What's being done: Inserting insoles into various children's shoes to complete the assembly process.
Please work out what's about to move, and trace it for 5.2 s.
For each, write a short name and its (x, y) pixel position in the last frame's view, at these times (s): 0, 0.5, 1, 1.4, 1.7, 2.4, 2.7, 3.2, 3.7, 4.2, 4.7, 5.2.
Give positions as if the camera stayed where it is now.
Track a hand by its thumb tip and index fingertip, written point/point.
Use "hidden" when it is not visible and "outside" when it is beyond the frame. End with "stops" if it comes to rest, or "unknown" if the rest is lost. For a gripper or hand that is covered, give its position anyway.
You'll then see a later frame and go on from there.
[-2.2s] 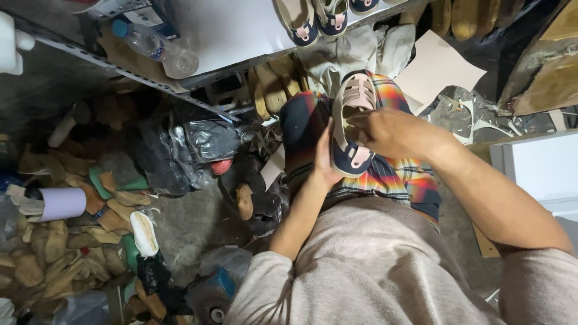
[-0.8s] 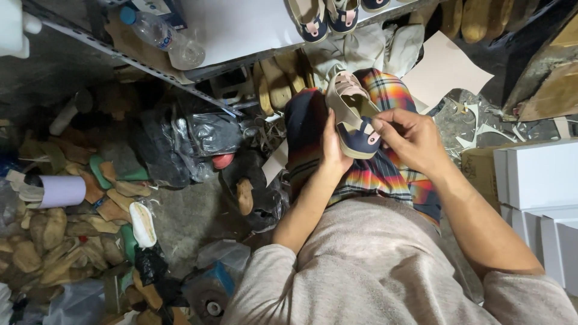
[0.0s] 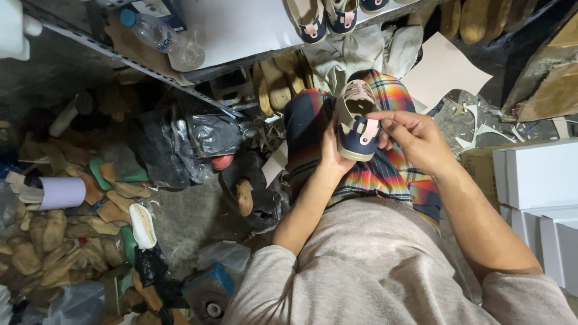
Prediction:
beige children's shoe with pink straps and navy heel: (357, 119) (355, 118) (355, 118) (356, 119) (354, 116) (354, 116) (342, 104) (341, 102) (379, 97) (372, 104) (350, 98) (359, 101)
left hand: (335, 109)/(361, 112) (333, 111)/(355, 112) (332, 109)/(359, 112) (334, 110)/(359, 112) (330, 106)/(357, 110) (328, 109)/(350, 110) (319, 105)/(321, 99) (329, 119)/(321, 99) (310, 108)/(343, 107) (330, 106)/(361, 101) (325, 107)/(350, 101) (336, 111)/(345, 104)
right hand: (387, 125)/(370, 115) (369, 127)/(369, 119) (377, 116)/(367, 117) (376, 125)/(369, 117) (386, 119)/(372, 113) (380, 113)/(369, 124) (380, 128)/(384, 117) (397, 117)/(405, 87) (441, 80)/(429, 62) (392, 68)/(378, 72) (404, 98)/(401, 95) (373, 102)/(368, 97)

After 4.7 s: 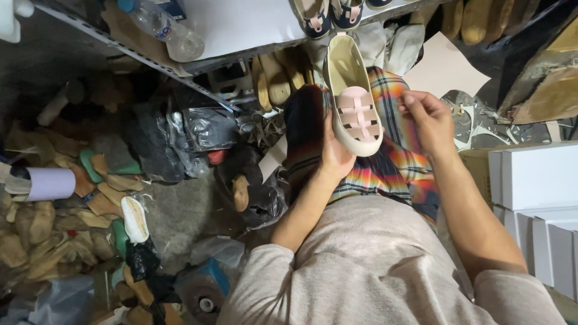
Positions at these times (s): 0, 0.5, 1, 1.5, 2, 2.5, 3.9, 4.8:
beige children's shoe with pink straps and navy heel: (353, 96) (364, 98) (371, 102) (369, 102) (360, 97) (343, 92) (366, 98) (367, 101)
left hand: (328, 104)/(353, 99) (339, 108)/(349, 101) (348, 110)/(352, 104) (344, 111)/(364, 104) (335, 108)/(349, 101) (338, 113)/(330, 96) (294, 124)/(306, 105) (294, 125)/(301, 107)
right hand: (408, 97)/(404, 94) (378, 100)/(373, 95) (370, 100)/(371, 101) (387, 103)/(380, 73) (399, 104)/(392, 93) (384, 139)/(410, 96) (435, 104)/(425, 74) (430, 93)/(433, 63)

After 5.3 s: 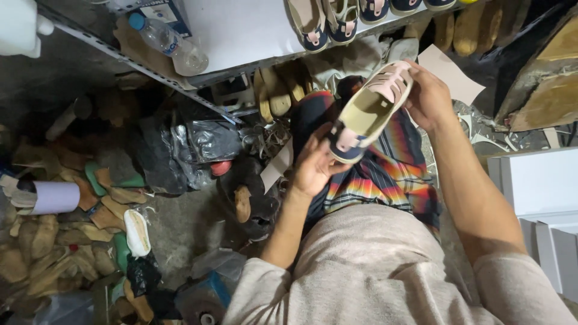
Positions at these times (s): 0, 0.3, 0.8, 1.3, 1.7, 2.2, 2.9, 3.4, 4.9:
beige children's shoe with pink straps and navy heel: (370, 110) (374, 120) (370, 121) (368, 134) (337, 105) (346, 114) (348, 120) (349, 121) (341, 140)
white curved paper insert: hidden hidden hidden hidden hidden hidden hidden outside (352, 103)
left hand: (327, 140)/(331, 123) (361, 164)/(351, 131) (347, 153)/(354, 134) (349, 127)/(365, 133) (328, 108)/(329, 108) (286, 117)/(292, 116) (292, 127)/(298, 124) (293, 126)/(298, 124) (368, 142)/(326, 85)
right hand: (415, 71)/(406, 60) (387, 70)/(378, 63) (385, 71)/(377, 66) (370, 76)/(362, 69) (387, 114)/(383, 98) (402, 118)/(401, 96) (472, 37)/(466, 34) outside (398, 125)/(396, 116)

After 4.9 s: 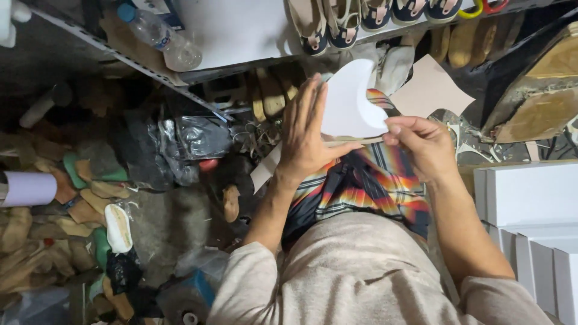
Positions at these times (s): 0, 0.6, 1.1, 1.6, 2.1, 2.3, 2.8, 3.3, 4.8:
beige children's shoe with pink straps and navy heel: (339, 140) (359, 126) (344, 142) (343, 128) stops
white curved paper insert: (350, 104) (344, 128) (347, 143) (374, 126) (355, 124) (350, 126) (352, 124) (346, 125) (346, 126)
left hand: (364, 143)/(327, 84) (358, 153)/(341, 99) (357, 167)/(353, 110) (324, 136)/(325, 114) (310, 136)/(302, 116) (303, 136)/(290, 114) (294, 134)/(286, 117) stops
right hand: (394, 127)/(392, 119) (372, 156)/(374, 128) (365, 167)/(360, 119) (397, 143)/(393, 105) (372, 138)/(370, 110) (367, 141)/(360, 113) (375, 135)/(370, 112) (366, 139)/(355, 115) (368, 128)/(371, 125)

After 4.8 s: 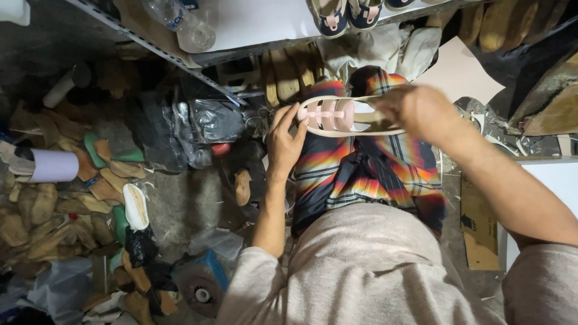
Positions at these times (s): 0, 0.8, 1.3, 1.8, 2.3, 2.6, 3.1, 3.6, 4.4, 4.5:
left hand: (306, 122)/(299, 104) (366, 135)/(364, 130) (364, 137)/(364, 121) (352, 136)/(343, 105) (299, 114)/(295, 103) (300, 115)/(297, 106) (313, 120)/(311, 110) (368, 135)/(364, 130) (365, 139)/(360, 135) (364, 139)/(360, 136)
right hand: (383, 116)/(386, 114) (373, 110)/(378, 104) (375, 108)/(378, 90) (362, 109)/(367, 107) (371, 125)/(370, 124) (361, 132)/(361, 133) (382, 112)/(386, 103) (370, 111)/(379, 95) (366, 115)/(373, 106) (368, 111)/(373, 102)

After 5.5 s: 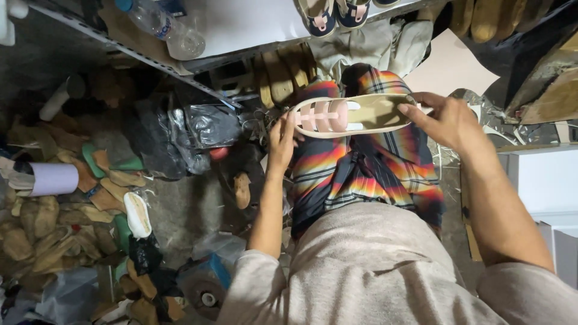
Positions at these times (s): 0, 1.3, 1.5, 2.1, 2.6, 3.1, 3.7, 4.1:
beige children's shoe with pink straps and navy heel: (354, 115) (351, 126) (348, 125) (350, 124) (355, 129) (355, 130) (349, 120) (347, 127)
white curved paper insert: (351, 115) (348, 126) (347, 124) (349, 123) (354, 127) (358, 127) (351, 119) (352, 125)
left hand: (293, 119)/(296, 109) (296, 152)/(316, 103) (290, 155)/(312, 101) (308, 157)/(311, 107) (313, 166)/(315, 109) (316, 161)/(317, 105) (298, 148)/(323, 111) (309, 140)/(324, 124)
right hand: (405, 108)/(418, 96) (374, 152)/(383, 129) (357, 155)/(360, 138) (378, 139)/(379, 131) (445, 110)/(446, 99) (410, 100)/(418, 104) (381, 144)/(368, 116) (393, 133)/(390, 117)

